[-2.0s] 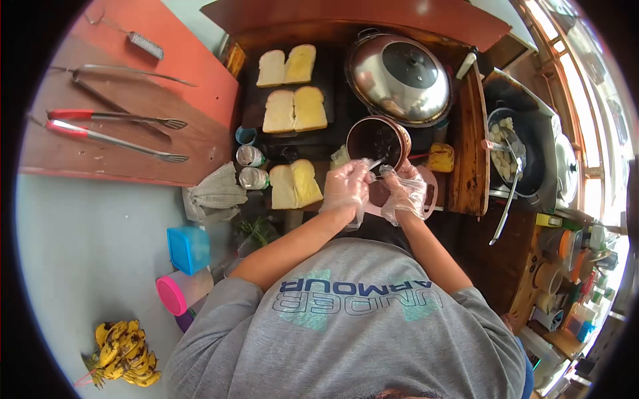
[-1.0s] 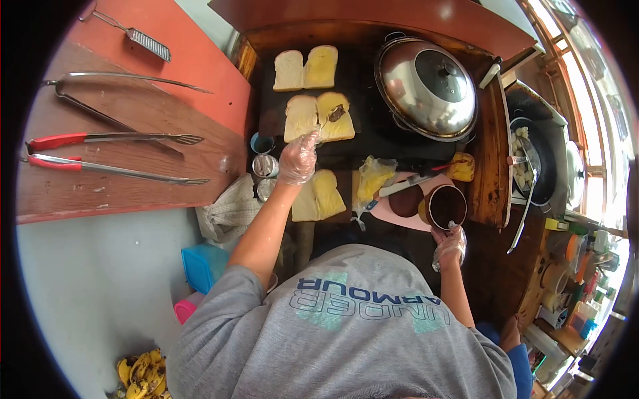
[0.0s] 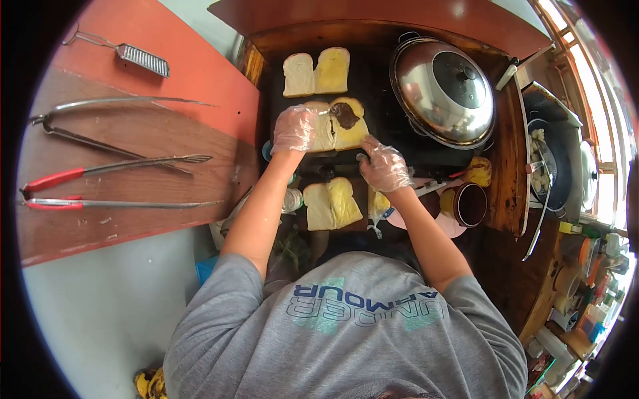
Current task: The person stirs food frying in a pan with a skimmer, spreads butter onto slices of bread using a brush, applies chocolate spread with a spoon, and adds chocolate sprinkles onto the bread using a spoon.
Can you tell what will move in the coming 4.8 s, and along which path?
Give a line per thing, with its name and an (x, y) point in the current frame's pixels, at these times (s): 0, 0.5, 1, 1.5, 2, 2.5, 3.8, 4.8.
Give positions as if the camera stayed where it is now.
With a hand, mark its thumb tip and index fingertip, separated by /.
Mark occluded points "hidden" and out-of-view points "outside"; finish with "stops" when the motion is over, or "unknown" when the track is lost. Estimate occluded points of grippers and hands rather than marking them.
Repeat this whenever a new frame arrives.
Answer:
metal spoon: (327, 112) (326, 104) (331, 145) (328, 136) (337, 139) (331, 142) (334, 181) hidden
left hand: (311, 119)/(317, 115) (312, 109)/(315, 108) (318, 152)/(321, 150) (316, 150)/(318, 150) (331, 156)/(332, 153) (324, 160)/(326, 158) (329, 201)/(334, 197) (471, 203)/(464, 203)
right hand: (367, 160)/(366, 145) (364, 154)/(362, 145) (364, 148)/(371, 137) (362, 147)/(370, 139) (362, 145)/(367, 140) (363, 144)/(371, 137) (371, 161)/(371, 159) (515, 218)/(515, 219)

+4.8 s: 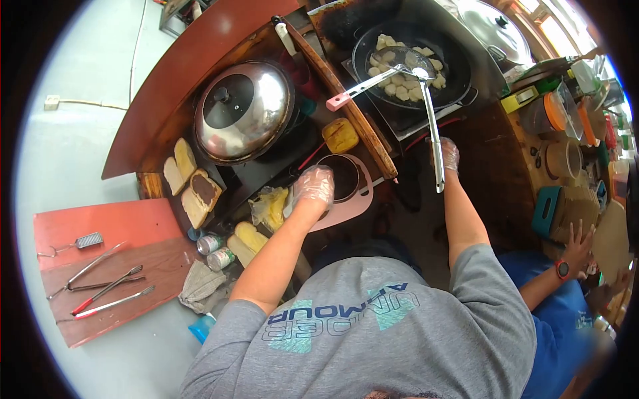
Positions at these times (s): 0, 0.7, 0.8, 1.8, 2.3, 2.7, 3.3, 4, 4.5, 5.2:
metal spatula with pink handle: (365, 86) (365, 86) (376, 80) (386, 48) (351, 52) (365, 83) (385, 71) (380, 62) (379, 63) (425, 70)
wire skimmer with long metal handle: (428, 108) (428, 108) (426, 103) (468, 76) (465, 71) (465, 86) (485, 93) (490, 88) (469, 82) (483, 77)
left hand: (325, 179)/(323, 182) (332, 122)/(316, 110) (355, 96)/(337, 91) (364, 66)/(360, 66) (330, 67)/(328, 65) (348, 84)/(349, 86) (373, 88)/(361, 85) (361, 80)/(359, 80) (367, 64)/(362, 67) (409, 84)/(399, 81)
right hand: (433, 142)/(436, 142) (454, 149)/(434, 163) (427, 157)/(424, 166) (467, 116)/(468, 124) (467, 116)/(467, 125) (481, 138)/(476, 137) (515, 150)/(505, 153) (502, 141)/(494, 144) (469, 123)/(471, 131) (501, 130)/(499, 133)

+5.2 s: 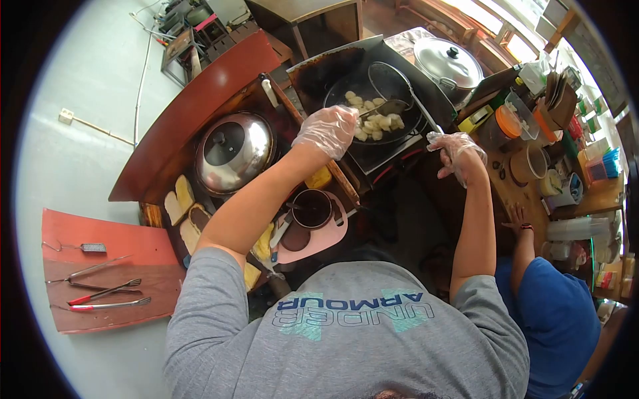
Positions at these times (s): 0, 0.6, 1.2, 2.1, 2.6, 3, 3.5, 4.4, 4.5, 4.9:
round tub of chocolate spread: (312, 208) (312, 208) (312, 208) (312, 208) (312, 208) (308, 210) (226, 229) (182, 213) stops
metal spoon: hidden hidden hidden hidden hidden (300, 210) (223, 239) (170, 231) (170, 230) (179, 228)
metal spatula with pink handle: (371, 110) (373, 119) (337, 116) (324, 125) stops
wire skimmer with long metal handle: (419, 106) (420, 108) (394, 118) (340, 141) stops
left hand: (353, 122)/(347, 121) (357, 138)/(357, 139) (318, 127)/(315, 132) (274, 206)/(271, 200) (290, 206)/(290, 210) (302, 217)/(302, 219) (220, 252)/(222, 242) (172, 239)/(173, 236) (171, 237)/(172, 234) (180, 235)/(185, 232)
right hand: (433, 143)/(433, 147) (432, 145)/(433, 150) (392, 147)/(400, 160) (338, 162)/(345, 172) (332, 223)/(338, 230) (324, 219)/(326, 216) (248, 243)/(243, 227) (200, 228)/(195, 209) (199, 228)/(193, 208) (196, 227)/(193, 217)

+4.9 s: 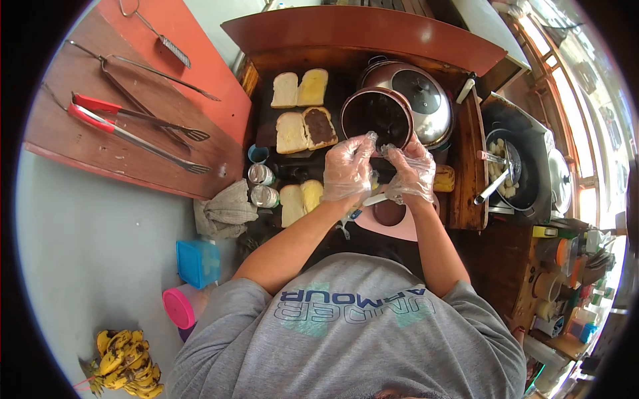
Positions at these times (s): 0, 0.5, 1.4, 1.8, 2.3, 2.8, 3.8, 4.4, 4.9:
round tub of chocolate spread: (377, 120) (332, 100) (385, 180) (437, 213) (432, 199) stops
metal spoon: (372, 135) (325, 103) (302, 89) (304, 87) (298, 82) (294, 83) (298, 72) (298, 84) (303, 79)
left hand: (372, 143)/(374, 144) (301, 120)/(307, 116) (294, 94)/(296, 92) (293, 91)/(294, 89) (287, 83)/(285, 83) (279, 88)/(277, 91) (289, 72)/(292, 72) (288, 87)/(290, 86) (295, 82)/(297, 81)
right hand: (389, 151)/(393, 138) (347, 117)/(351, 119) (406, 206)/(411, 207) (437, 236)/(436, 234) (433, 233)/(427, 237) (323, 115)/(329, 119) (316, 103)/(319, 108) (317, 103)/(319, 107) (321, 99)/(326, 98)

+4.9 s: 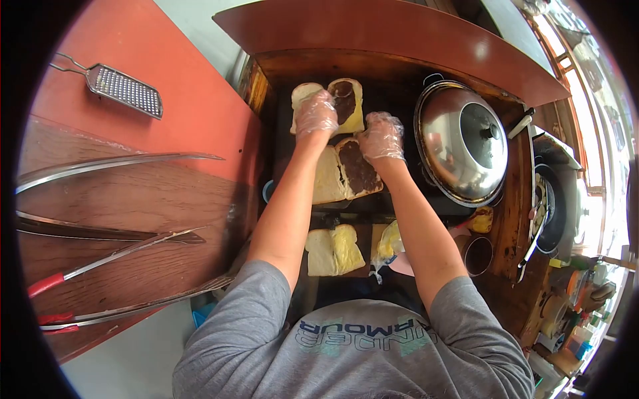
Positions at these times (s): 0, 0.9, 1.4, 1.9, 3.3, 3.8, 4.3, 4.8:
metal spoon: (336, 99) (334, 138) (328, 128) (340, 132) (340, 129) (324, 139) (309, 122) (331, 99)
left hand: (326, 103)/(327, 100) (324, 136)/(326, 135) (322, 134)/(320, 134) (334, 137)/(331, 137) (340, 144)/(342, 141) (325, 148)/(329, 150) (300, 128)/(302, 126) (319, 101)/(319, 99)
right hand: (362, 130)/(367, 127) (362, 128)/(367, 130) (363, 127)/(362, 128) (361, 126)/(362, 126) (347, 120)/(354, 120) (358, 114)/(360, 115) (370, 116)/(369, 115) (367, 136)/(370, 138)

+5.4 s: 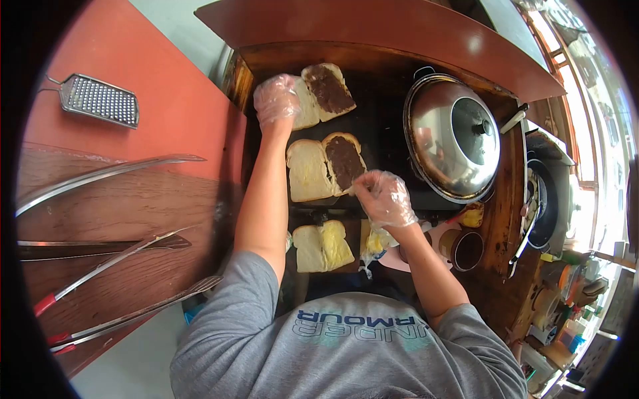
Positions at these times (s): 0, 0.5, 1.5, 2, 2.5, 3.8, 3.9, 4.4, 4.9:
metal spoon: (303, 81) (312, 136) (441, 229) (475, 258) (369, 197) (318, 85) (314, 86) (340, 102) (339, 119)
left hand: (292, 87)/(293, 85) (296, 140)/(299, 143) (467, 254)/(464, 251) (469, 257)/(468, 253) (358, 214)/(353, 206) (305, 92)/(307, 88) (299, 91)/(301, 89) (325, 109)/(324, 106) (325, 133)/(324, 127)
right hand: (360, 185)/(362, 184) (375, 229)/(375, 227) (464, 270)/(461, 270) (464, 269)/(461, 271) (453, 281)/(454, 283) (420, 305)/(422, 304) (418, 304)/(421, 303) (421, 306)/(418, 298) (421, 306)/(416, 298)

